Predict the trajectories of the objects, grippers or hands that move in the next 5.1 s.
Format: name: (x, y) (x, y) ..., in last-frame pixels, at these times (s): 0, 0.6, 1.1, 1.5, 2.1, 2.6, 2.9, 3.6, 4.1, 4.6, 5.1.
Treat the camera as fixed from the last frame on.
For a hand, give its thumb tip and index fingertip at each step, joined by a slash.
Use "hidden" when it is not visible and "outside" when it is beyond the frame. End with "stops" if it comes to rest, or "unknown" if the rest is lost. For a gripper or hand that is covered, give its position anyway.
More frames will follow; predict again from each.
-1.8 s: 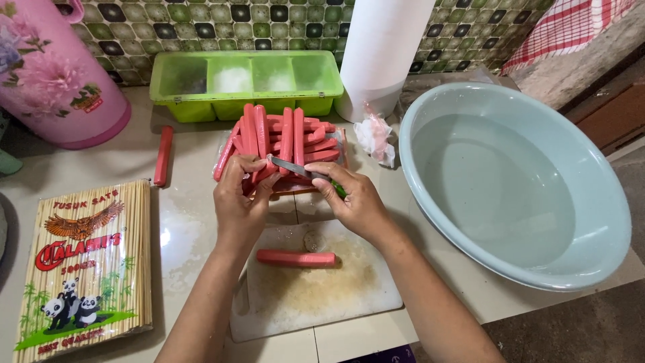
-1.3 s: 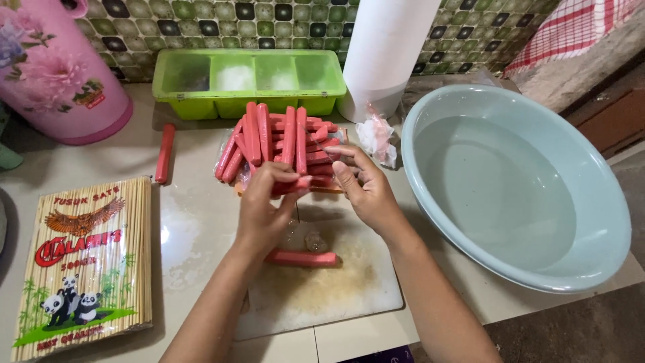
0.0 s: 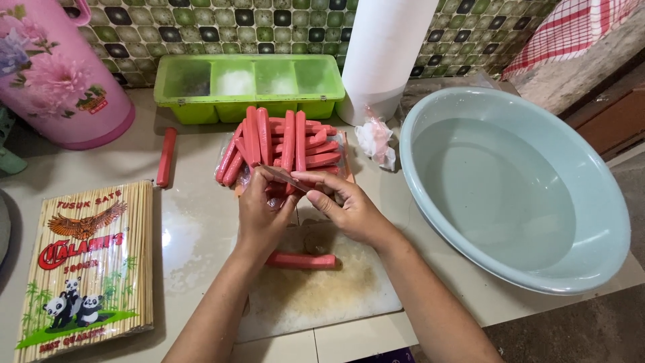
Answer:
green-handled knife: (307, 189) (314, 191) (317, 188) (328, 180) (313, 190) (325, 181) (330, 179) (332, 176) (330, 182) (338, 178) (337, 177)
red sausage: (278, 189) (285, 188) (289, 187) (300, 181) (290, 177) (298, 180) (309, 187) (309, 191) (308, 191) (310, 195) (307, 197)
left hand: (301, 191)/(283, 182) (293, 188)/(288, 182) (296, 188)/(289, 182) (295, 185)/(304, 179) (292, 183)/(287, 172) (304, 186)/(298, 172) (319, 200)/(304, 171) (305, 188)/(301, 182) (303, 187)/(302, 189) (302, 190)/(307, 195) (296, 189)/(298, 191)
right hand: (314, 186)/(296, 170) (314, 185)/(298, 174) (320, 185)/(308, 173) (331, 174)/(321, 162) (311, 181)/(301, 171) (324, 165)/(316, 187) (321, 176)/(320, 186) (317, 172)/(312, 168) (317, 172)/(321, 187) (319, 167)/(319, 179) (312, 179)/(315, 167)

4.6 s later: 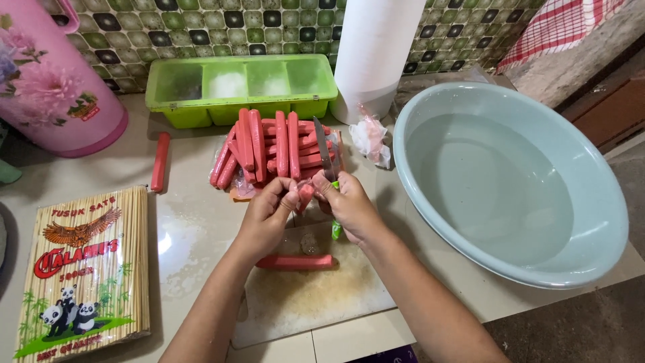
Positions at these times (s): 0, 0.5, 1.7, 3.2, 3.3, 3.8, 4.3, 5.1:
red sausage: (304, 196) (301, 198) (295, 191) (297, 190) (296, 190) (288, 198) (292, 194) (288, 188)
clear plastic sausage casing: hidden hidden (298, 173) (296, 174) (297, 174) (297, 175) (304, 179) (307, 190)
left hand: (296, 191)/(301, 196) (290, 190)/(292, 192) (283, 183)/(286, 189) (281, 181)/(282, 187) (279, 180)/(281, 186) (280, 176)/(289, 184) (288, 195)/(299, 177) (287, 183)/(284, 173)
right hand: (311, 168)/(313, 180) (306, 179)/(308, 168) (308, 182)/(310, 183) (306, 180)/(309, 184) (306, 181)/(311, 186) (304, 184)/(310, 187) (304, 180)/(312, 183) (300, 185)/(305, 164)

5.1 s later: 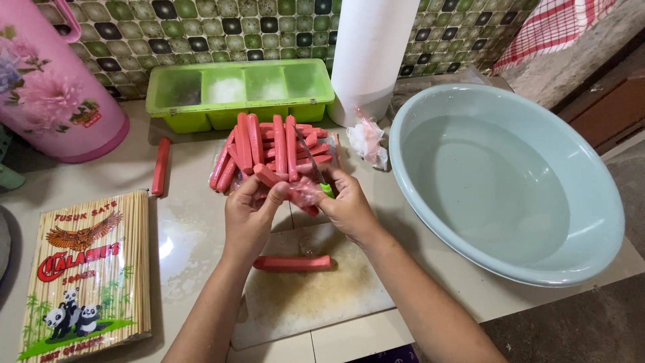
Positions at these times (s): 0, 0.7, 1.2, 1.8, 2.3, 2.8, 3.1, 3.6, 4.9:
green-handled knife: (321, 179) (343, 165) (330, 173) (345, 167) (368, 153) (363, 155) (362, 150) (359, 152) (353, 156)
red sausage: (285, 190) (272, 178) (291, 209) (290, 215) (287, 214) (301, 239) (304, 251) (302, 250) (297, 250)
red sausage: (244, 141) (244, 141) (244, 141) (244, 141) (244, 141) (244, 141) (244, 141) (244, 141) (218, 146)
clear plastic sausage casing: (304, 192) (325, 180) (321, 182) (334, 176) (351, 161) (373, 136) (379, 127) (379, 132) (370, 142)
left hand: (284, 185)/(281, 175) (251, 171)/(224, 165) (296, 210)/(300, 204) (294, 212)/(297, 216) (292, 213)/(291, 214) (306, 258)/(300, 236) (303, 270)/(301, 247) (310, 244)/(305, 236) (199, 161)/(191, 145)
right hand: (297, 187)/(302, 166) (331, 169)/(328, 164) (303, 184)/(307, 176) (322, 169)/(327, 169) (349, 152)/(352, 155) (358, 168)/(366, 144) (363, 166)/(373, 138) (357, 163)/(363, 132) (351, 162)/(352, 144)

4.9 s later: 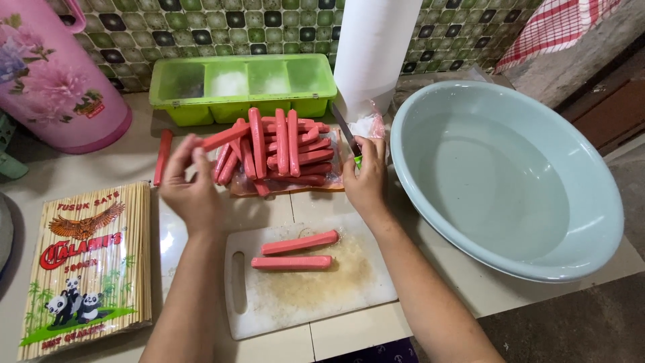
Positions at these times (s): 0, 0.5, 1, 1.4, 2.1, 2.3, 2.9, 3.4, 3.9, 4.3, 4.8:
green-handled knife: (355, 151) (338, 158) (322, 180) (327, 169) (341, 169) (331, 177) (312, 177) (311, 175) (299, 169) stops
red sausage: (222, 138) (265, 169) (265, 177) (265, 185) (314, 188) (302, 187) (265, 165) (264, 169) (264, 168) (260, 167) (290, 181)
left hand: (203, 153)/(194, 137) (276, 177)/(265, 150) (278, 183)/(269, 163) (270, 175)/(261, 158) (317, 207)/(313, 185) (309, 194)/(317, 181) (278, 172)/(274, 144) (278, 177)/(272, 152) (279, 178)/(271, 152) (275, 177)/(270, 152) (304, 193)/(305, 164)
right hand: (353, 157)/(354, 139) (339, 159)/(324, 152) (316, 183)/(308, 168) (321, 179)/(315, 165) (317, 174)/(321, 166) (303, 197)/(303, 158) (316, 182)/(302, 166) (316, 181)/(301, 165) (309, 182)/(295, 163) (308, 182)/(295, 164) (329, 164)/(317, 140)

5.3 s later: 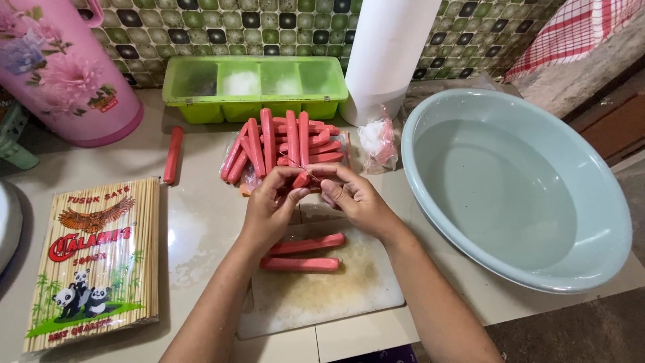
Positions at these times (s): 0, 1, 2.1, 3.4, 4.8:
green-handled knife: (314, 176) (329, 184) (327, 183) (338, 183) (334, 184)
right hand: (325, 182)/(306, 167) (328, 180)/(316, 174) (321, 177)/(307, 167) (340, 171)/(323, 166) (330, 173)/(318, 167)

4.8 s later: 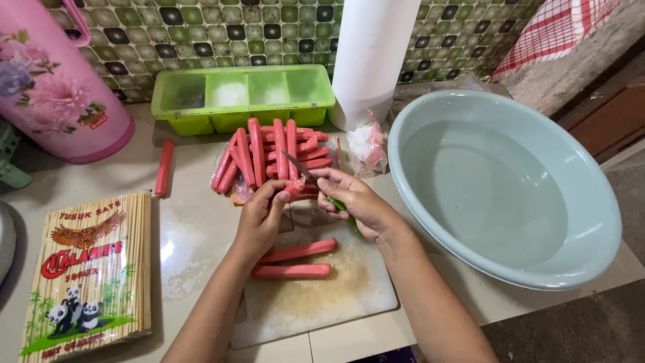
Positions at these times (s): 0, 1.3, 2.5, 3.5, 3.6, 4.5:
red sausage: (291, 191) (293, 191) (291, 196) (296, 206) (296, 207) (292, 209)
right hand: (317, 179)/(307, 173) (319, 181)/(309, 177) (319, 175)/(310, 173) (299, 189)/(298, 184) stops

